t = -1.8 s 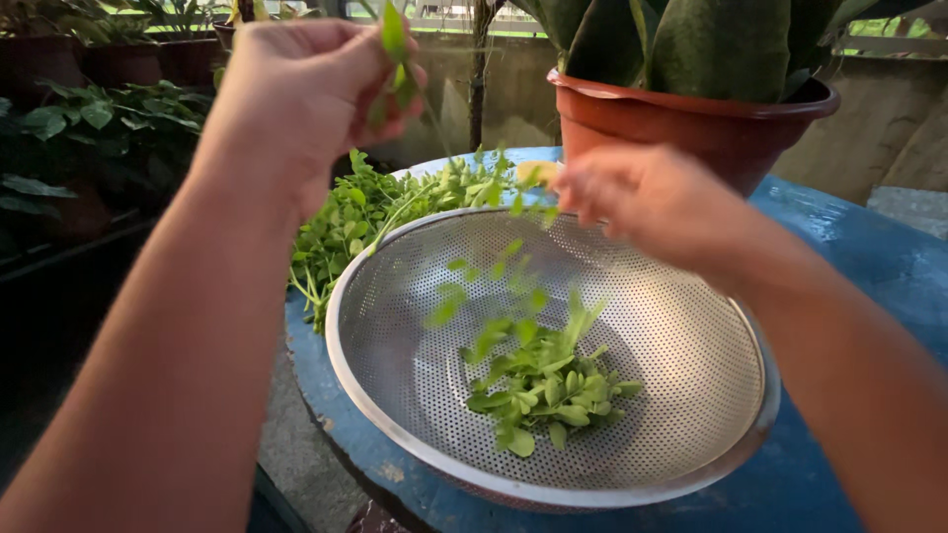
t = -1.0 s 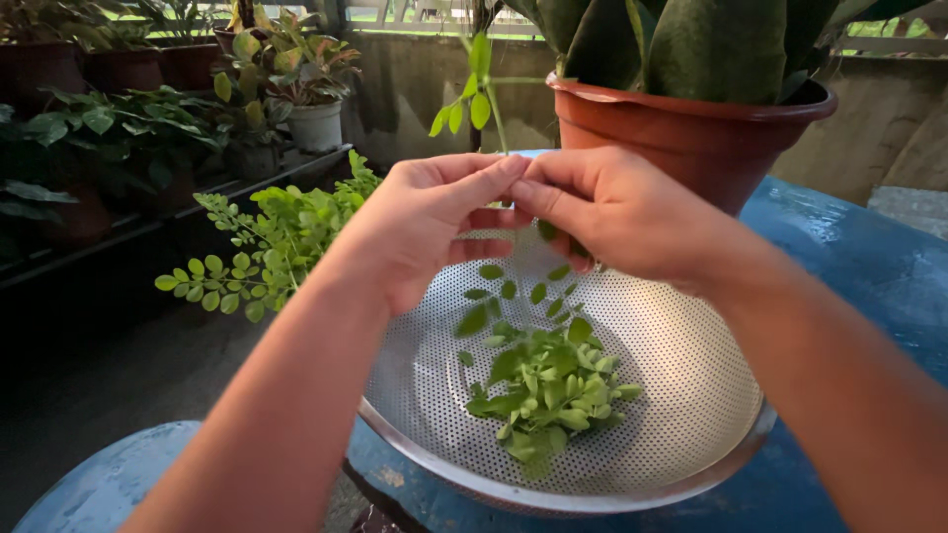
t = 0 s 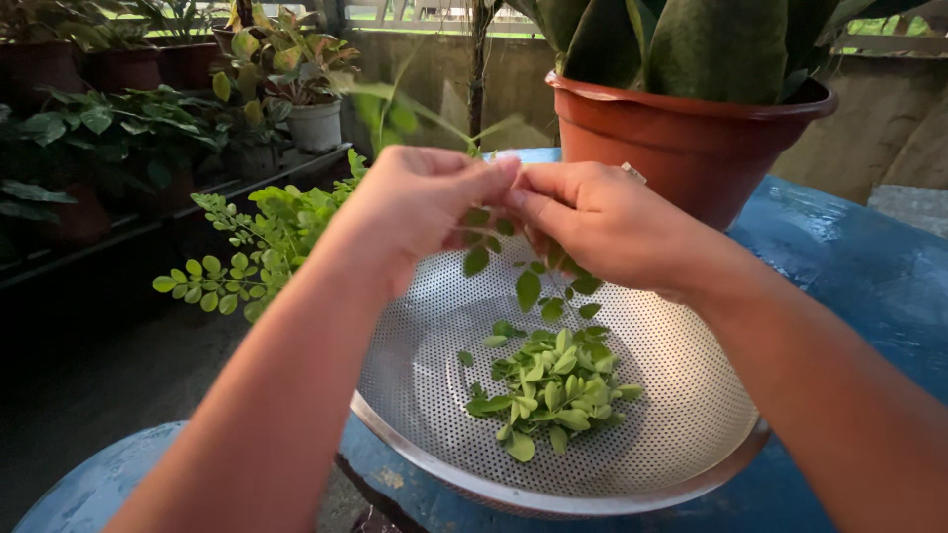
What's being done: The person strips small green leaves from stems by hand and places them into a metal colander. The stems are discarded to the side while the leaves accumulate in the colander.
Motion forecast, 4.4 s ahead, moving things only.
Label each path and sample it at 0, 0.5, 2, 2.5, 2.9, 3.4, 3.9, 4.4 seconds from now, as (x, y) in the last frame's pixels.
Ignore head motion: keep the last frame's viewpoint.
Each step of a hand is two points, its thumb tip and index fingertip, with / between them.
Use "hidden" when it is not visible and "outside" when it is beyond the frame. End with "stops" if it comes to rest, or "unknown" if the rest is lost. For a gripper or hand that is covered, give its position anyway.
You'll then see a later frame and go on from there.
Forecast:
perforated metal colander: (552, 360) (552, 360) (552, 360) (552, 360) (552, 360) (567, 362) (578, 360) (578, 360)
green moringa sprig: (504, 185) (452, 171) (448, 156) (500, 160) (537, 229) (507, 223) (484, 210) (520, 183)
left hand: (503, 171)/(501, 197) (462, 157)/(460, 191) (458, 136)/(459, 178) (526, 223)/(498, 258) (270, 344)/(289, 371) (468, 187)/(451, 208) (495, 187)/(492, 199) (519, 127)/(525, 137)
right hand: (519, 201)/(508, 223) (539, 222)/(522, 251) (518, 202)/(520, 251) (593, 93)/(573, 102) (542, 206)/(549, 253) (503, 214)/(515, 261) (511, 218)/(527, 260) (536, 204)/(511, 203)

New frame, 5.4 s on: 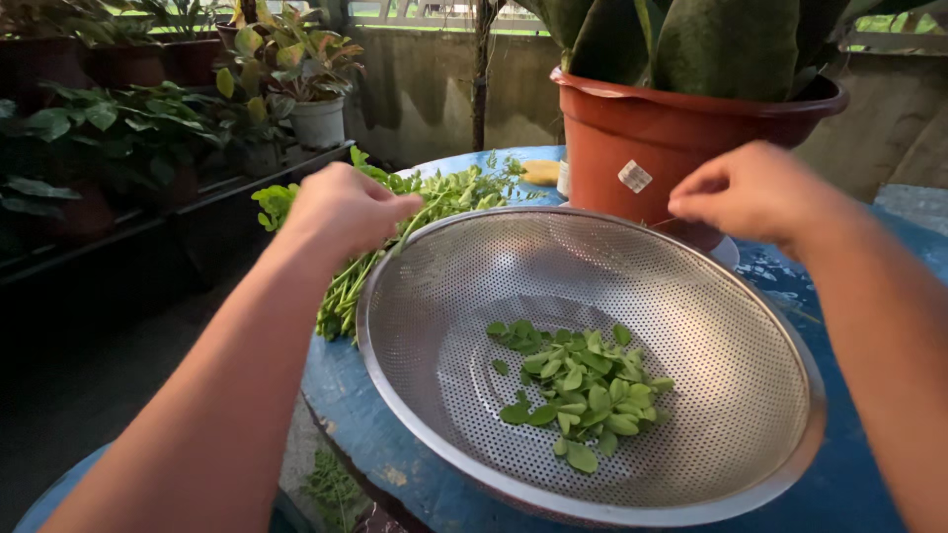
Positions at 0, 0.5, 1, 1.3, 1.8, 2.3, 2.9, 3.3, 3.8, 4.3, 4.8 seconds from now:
perforated metal colander: (591, 363) (587, 364) (566, 367) stops
green moringa sprig: hidden hidden (477, 171) (526, 115) (508, 152) (448, 184) (504, 211) (438, 196) (500, 212) (474, 335) (503, 273)
left hand: (409, 209)/(391, 207) (414, 221)/(410, 204) (464, 156)/(471, 134) (554, 5)/outside (504, 71)/(498, 83) (371, 63)/(387, 69) (522, 138)/(529, 151) (437, 108)/(442, 120) (490, 111)/(483, 114) (484, 338)/(433, 344) (505, 253)/(500, 266)
right hand: (677, 208)/(675, 205) (655, 232)/(663, 231) (596, 194)/(596, 177) (542, 136)/(530, 155) (534, 138)/(528, 185) (599, 190)/(588, 232) (531, 150)/(522, 198) (566, 198)/(566, 241) (498, 223)/(513, 258) (523, 326)/(537, 329) (513, 281)/(511, 283)

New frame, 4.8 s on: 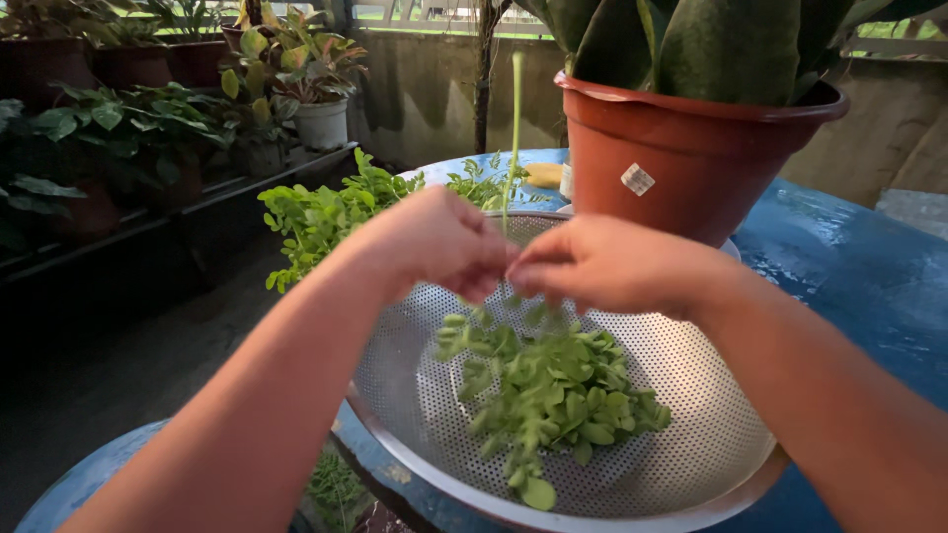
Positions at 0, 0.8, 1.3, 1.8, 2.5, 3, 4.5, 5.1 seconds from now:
green moringa sprig: (507, 274) (439, 162) (525, 168) (463, 143) (477, 124) (465, 130) hidden hidden
bunch of leafy moringa stems: (348, 212) (348, 212) (348, 212) (348, 212) (348, 212) (348, 212) (416, 197) (435, 201)
left hand: (509, 253)/(503, 266) (429, 107)/(426, 131) (526, 143)/(519, 165) (458, 110)/(454, 130) (466, 107)/(471, 127) (488, 130)/(482, 144) (363, 258)/(324, 225) (344, 234)/(337, 236)
right hand: (516, 282)/(514, 283) (576, 207)/(574, 241) (535, 178)/(522, 205) (571, 213)/(552, 243) (564, 184)/(565, 224) (585, 176)/(562, 201) (658, 248)/(659, 244) (657, 216)/(658, 208)

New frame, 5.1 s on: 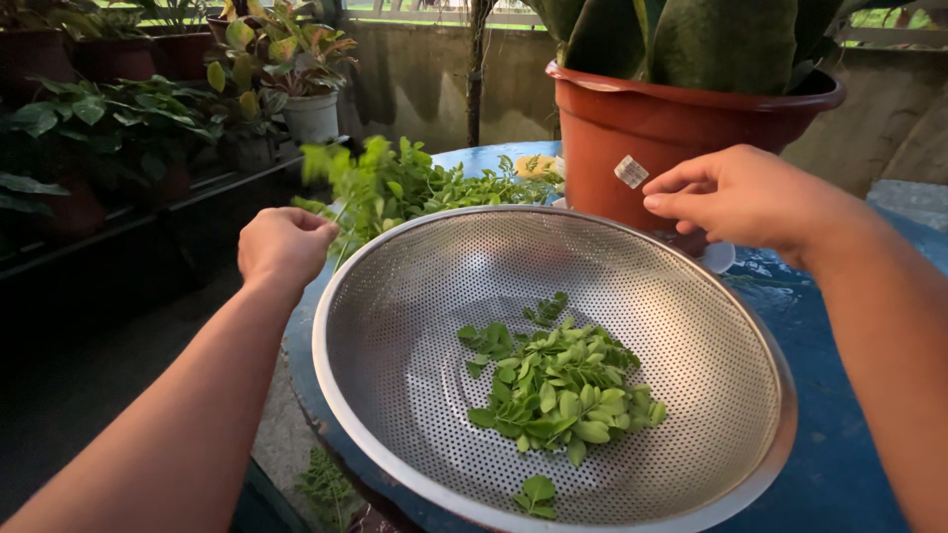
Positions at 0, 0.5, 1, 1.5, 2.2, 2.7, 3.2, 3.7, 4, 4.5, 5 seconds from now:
green moringa sprig: (363, 185) (512, 102) (520, 97) (468, 154) (506, 185) (499, 181) (401, 145) (511, 152) (456, 165) (420, 142) (486, 148)
left hand: (334, 228)/(326, 230) (401, 116)/(395, 105) (513, 70)/(511, 52) (445, 107)/(445, 112) (521, 132)/(504, 130) (519, 108)/(505, 114) (384, 10)/(382, 29) (519, 75)/(489, 85) (464, 105)/(454, 120) (403, 90)/(411, 121) (486, 117)/(490, 143)
right hand: (649, 204)/(650, 196) (594, 96)/(593, 75) (518, 97)/(506, 144) (549, 171)/(557, 217) (533, 185)/(519, 183) (538, 140)/(534, 185) (567, 222)/(560, 227) (512, 163)/(512, 200) (530, 167)/(544, 209) (571, 249)/(562, 254) (524, 153)/(529, 205)

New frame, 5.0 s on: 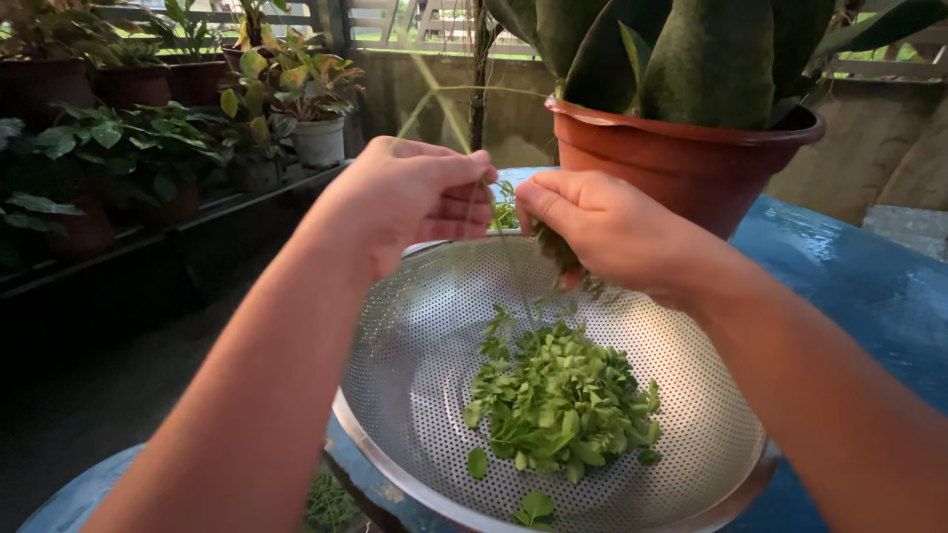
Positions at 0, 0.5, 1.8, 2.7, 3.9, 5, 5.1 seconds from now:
green moringa sprig: (486, 185) (421, 145) (489, 184) (464, 167) (556, 231) hidden hidden
left hand: (486, 157)/(490, 180) (411, 120)/(423, 143) (510, 187)/(504, 211) (488, 162)/(479, 193) (600, 266)/(575, 292) outside outside
right hand: (522, 190)/(526, 239) (562, 236)/(540, 237) (543, 227)/(546, 246) (552, 240)/(536, 253) (541, 204)/(529, 236) (654, 212)/(648, 203) (649, 213)/(641, 207)

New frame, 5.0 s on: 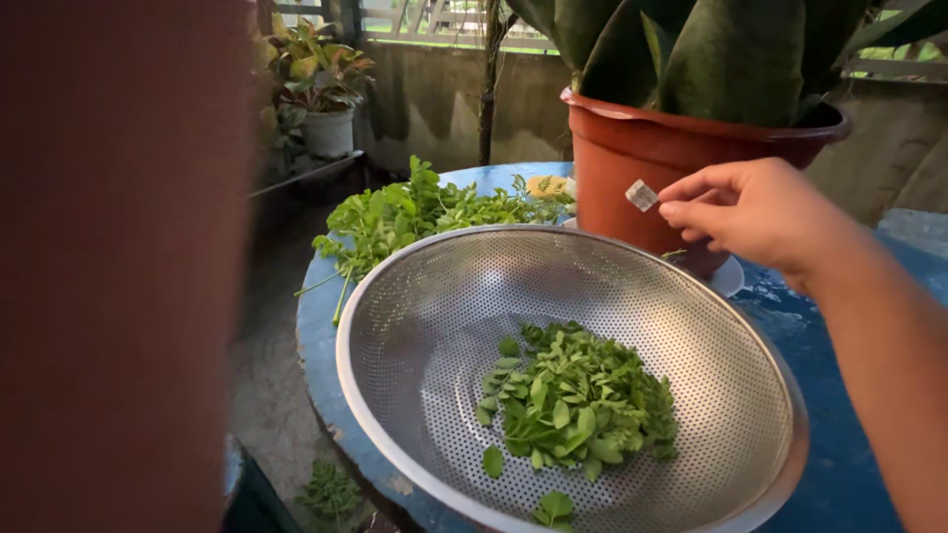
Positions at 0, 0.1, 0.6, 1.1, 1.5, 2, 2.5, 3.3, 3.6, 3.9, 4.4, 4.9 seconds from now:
green moringa sprig: hidden hidden hidden (365, 245) (374, 220) (449, 208) (590, 273) (624, 281) (549, 264) (545, 266) (533, 272) (525, 241)
left hand: outside outside (377, 17)/(392, 46) (334, 289)/(320, 275) (364, 251)/(359, 247) (436, 185)/(433, 169) (531, 215)/(534, 204) (535, 188)/(510, 162) (545, 200)/(536, 214) (556, 194)/(550, 209) (549, 202)/(540, 221) (513, 177)/(515, 194)
right hand: (668, 214)/(661, 205) (662, 214)/(654, 208) (625, 235)/(621, 226) (564, 312)/(567, 302) (564, 312)/(566, 304) (561, 292)/(558, 279) (565, 239)/(539, 223) (578, 214)/(563, 244) (562, 229)/(553, 240) (556, 232)/(539, 254) (555, 223)/(552, 264) (551, 204)/(532, 206)

